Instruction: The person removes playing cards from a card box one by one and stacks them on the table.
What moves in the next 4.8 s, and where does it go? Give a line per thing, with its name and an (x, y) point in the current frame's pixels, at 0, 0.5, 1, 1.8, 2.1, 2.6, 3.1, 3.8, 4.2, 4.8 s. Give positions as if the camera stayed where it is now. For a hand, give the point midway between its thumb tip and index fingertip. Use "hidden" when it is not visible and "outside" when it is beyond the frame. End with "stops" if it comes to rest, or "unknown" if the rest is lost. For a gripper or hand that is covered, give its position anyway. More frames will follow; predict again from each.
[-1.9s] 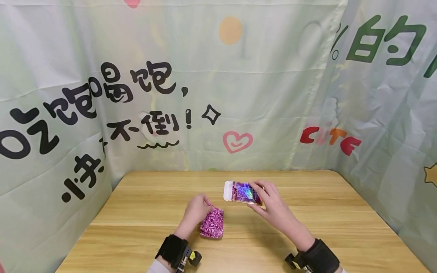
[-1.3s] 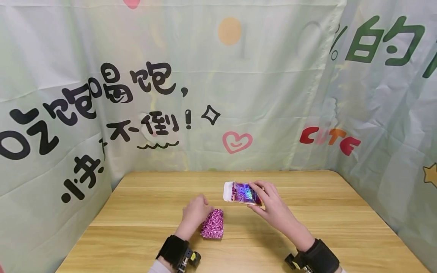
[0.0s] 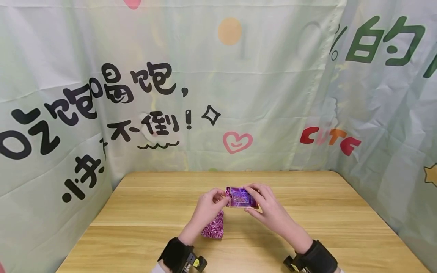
pink patterned playing card: hidden (226, 191) (215, 190) (213, 222) stops
pink patterned playing card: hidden hidden hidden hidden hidden hidden hidden (228, 195) (225, 190) (216, 188)
left hand: (232, 198) (224, 193) (208, 182) (215, 210) (214, 212) (218, 195) (230, 193) (231, 198) (221, 189) (207, 179)

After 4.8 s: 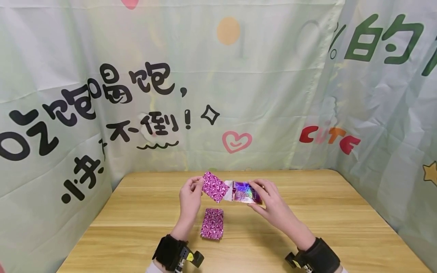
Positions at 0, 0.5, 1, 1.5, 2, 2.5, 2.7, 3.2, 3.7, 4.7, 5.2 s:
pink patterned playing card: (215, 187) (215, 208) (212, 223) (213, 225) (213, 225) (213, 225) (213, 225) (213, 225) (213, 225) hidden hidden
pink patterned playing card: hidden hidden hidden hidden hidden hidden hidden (226, 190) (216, 185) (212, 223) (213, 224)
left hand: (207, 179) (215, 196) (215, 212) (216, 206) (227, 191) (232, 197) (232, 198) (224, 194) (207, 181) (213, 212) (213, 212)

